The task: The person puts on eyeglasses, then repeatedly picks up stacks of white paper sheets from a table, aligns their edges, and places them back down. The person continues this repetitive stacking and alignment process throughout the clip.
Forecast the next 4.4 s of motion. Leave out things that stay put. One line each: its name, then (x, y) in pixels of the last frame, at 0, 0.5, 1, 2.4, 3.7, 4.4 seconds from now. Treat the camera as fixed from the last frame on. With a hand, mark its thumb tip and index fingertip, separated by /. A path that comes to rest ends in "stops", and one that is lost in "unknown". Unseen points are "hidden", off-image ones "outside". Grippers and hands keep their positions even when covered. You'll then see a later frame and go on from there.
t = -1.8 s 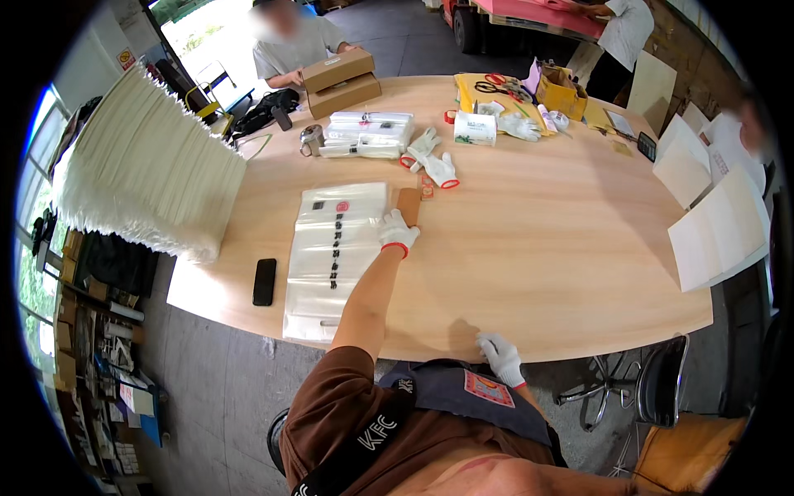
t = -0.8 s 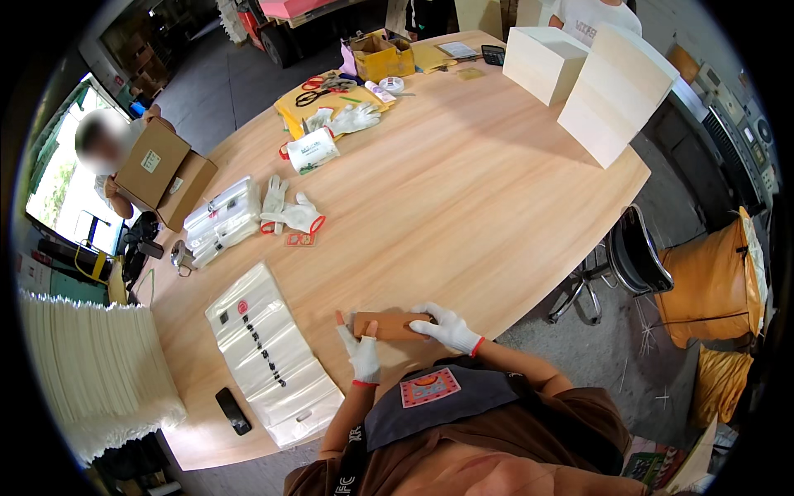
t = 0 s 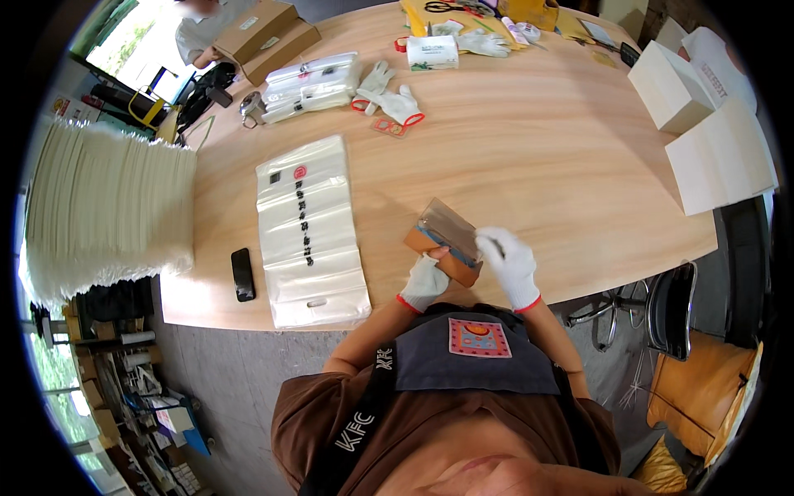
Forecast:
brown glasses case: (445, 243) (444, 246) (355, 216) (345, 227) stops
metal-framed eyeglasses: hidden (450, 239) (492, 238) (453, 288) (644, 479) hidden
left hand: (442, 249)/(442, 235) (441, 252)/(445, 242) (339, 206)/(351, 196) (457, 243)/(460, 240) outside unknown
right hand: (481, 242)/(483, 228) (465, 253)/(469, 246) (497, 250)/(494, 256) (475, 292)/(470, 288) outside outside/(681, 491)

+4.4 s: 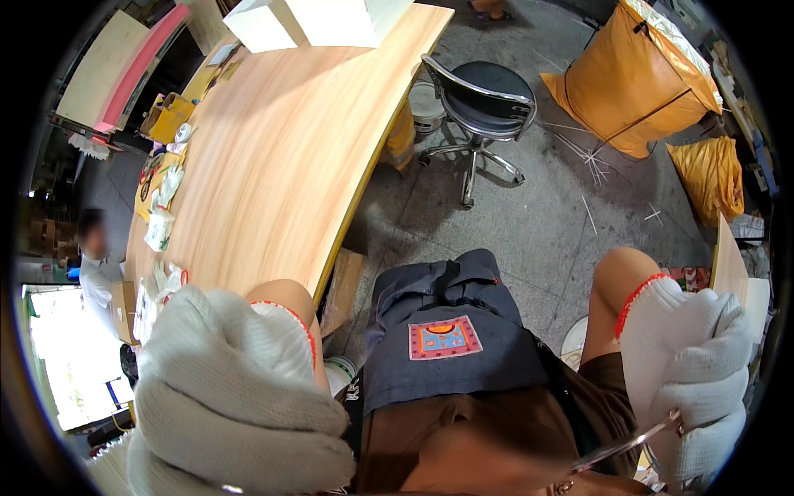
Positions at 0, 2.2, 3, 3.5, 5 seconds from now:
black swivel chair: (481, 109) (630, 79) outside stops
tall stack of white paper: (347, 19) (347, 19) (347, 19) (347, 19) (348, 36)
left hand: outside outside outside (282, 50)/(281, 49) (301, 108)/(304, 110)
right hand: (590, 358)/(587, 337) (642, 159)/(637, 147) (615, 81)/(616, 68) outside (440, 18)/(433, 28)

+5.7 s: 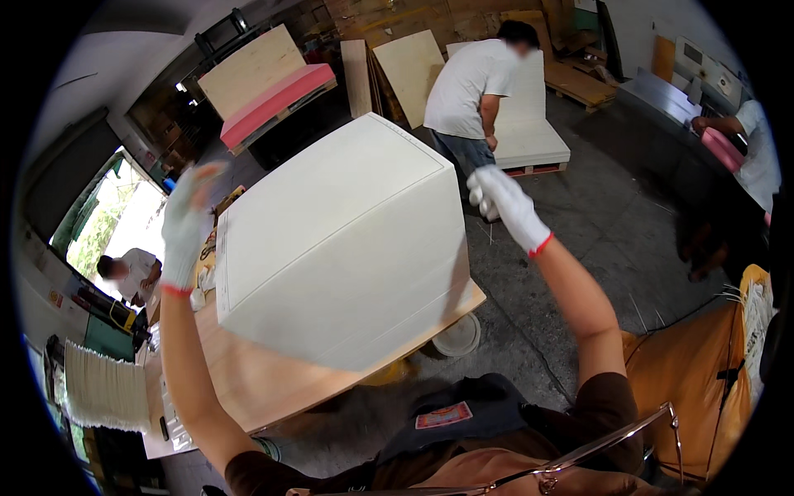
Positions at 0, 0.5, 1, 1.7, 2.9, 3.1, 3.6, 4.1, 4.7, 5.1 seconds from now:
left hand: (212, 185)/(222, 173) (371, 176)/(359, 172) (380, 164)/(389, 137) (380, 159)/(382, 123) (400, 176)/(397, 155) (397, 173)/(397, 148) (396, 177)/(399, 156) (389, 180)/(405, 138) (390, 164)/(397, 144) (400, 178)/(397, 157)
right hand: (480, 174)/(473, 189) (427, 149)/(458, 146) (425, 101)/(432, 129) (428, 109)/(436, 135) (428, 113)/(434, 136) (427, 112)/(434, 136) (428, 115)/(437, 137) (449, 123)/(469, 138) (419, 136)/(442, 136) (429, 115)/(435, 141)

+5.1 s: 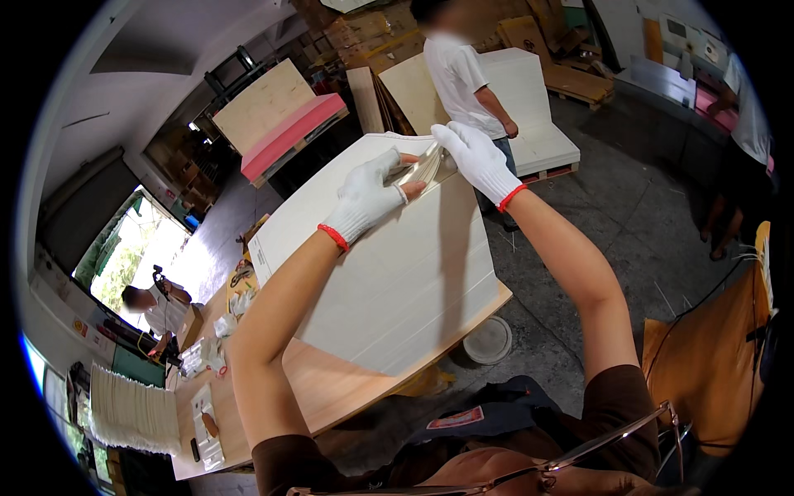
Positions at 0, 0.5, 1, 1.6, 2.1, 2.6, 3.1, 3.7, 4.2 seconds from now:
left hand: (418, 183)/(414, 167) (408, 174)/(411, 155) (421, 181)/(417, 162) (402, 172)/(418, 165) (418, 178)/(422, 166) (412, 173)/(420, 156) (426, 185)/(426, 169) (413, 187)/(421, 159) (414, 176)/(412, 163)
right hand: (437, 127)/(446, 150) (439, 130)/(450, 151) (441, 130)/(450, 151) (447, 162)/(467, 161) (439, 129)/(448, 152) (441, 130)/(449, 150) (441, 134)/(454, 152) (448, 155)/(471, 166) (430, 141)/(440, 142)

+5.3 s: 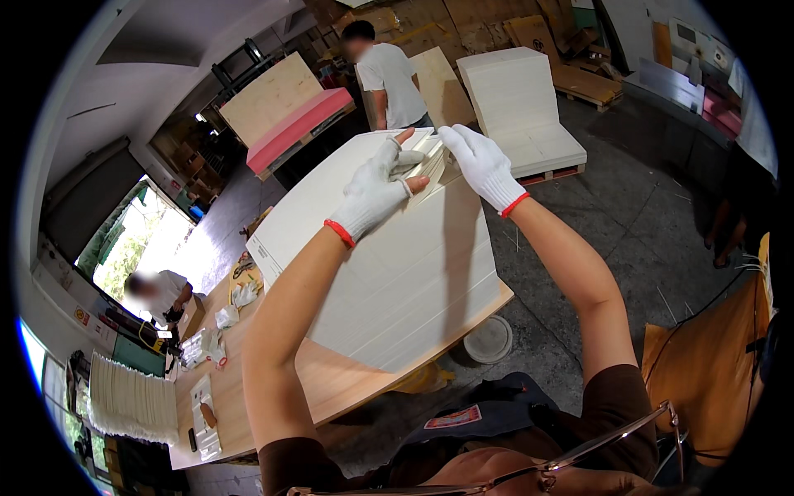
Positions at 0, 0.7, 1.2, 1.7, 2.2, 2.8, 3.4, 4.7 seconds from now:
batch of white paper sheets: (335, 195) (338, 195) (337, 194) (338, 195) (338, 195) (339, 194) (337, 206) (267, 317)
left hand: (426, 180)/(409, 132) (419, 175)/(422, 161) (420, 166)/(425, 155) (431, 180)/(430, 162) (424, 175)/(430, 162) (433, 177)/(435, 161) (428, 219)/(437, 185) (284, 414)/(280, 392)
right hand: (447, 128)/(451, 146) (446, 129)/(456, 149) (445, 131)/(454, 150) (448, 131)/(455, 146) (446, 133)/(455, 147) (450, 131)/(458, 147) (421, 147)/(418, 161) (299, 232)/(305, 230)

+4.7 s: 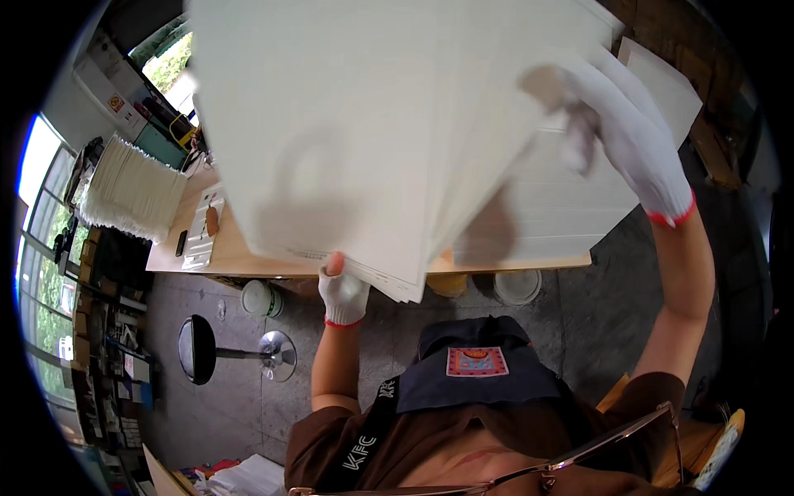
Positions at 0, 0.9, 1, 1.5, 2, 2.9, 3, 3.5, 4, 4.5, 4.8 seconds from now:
batch of white paper sheets: (366, 136) (341, 227) (346, 226) (379, 233) stops
batch of white paper sheets: hidden hidden hidden (583, 98) (563, 78) (569, 77) stops
left hand: (334, 256)/(337, 227) (348, 261)/(354, 259) (341, 264)/(356, 259) (562, 68)/(576, 47) (608, 117)/(606, 106) (626, 115)/(628, 89) (628, 106)/(635, 83) (626, 127)/(624, 104) (622, 101)/(636, 96) (624, 132)/(627, 110) (624, 119)/(633, 101)
right hand: (583, 76)/(556, 76) (609, 145)/(591, 122) (638, 153)/(621, 136) (665, 124)/(672, 144) (650, 101)/(654, 111) (667, 101)/(652, 121) stops

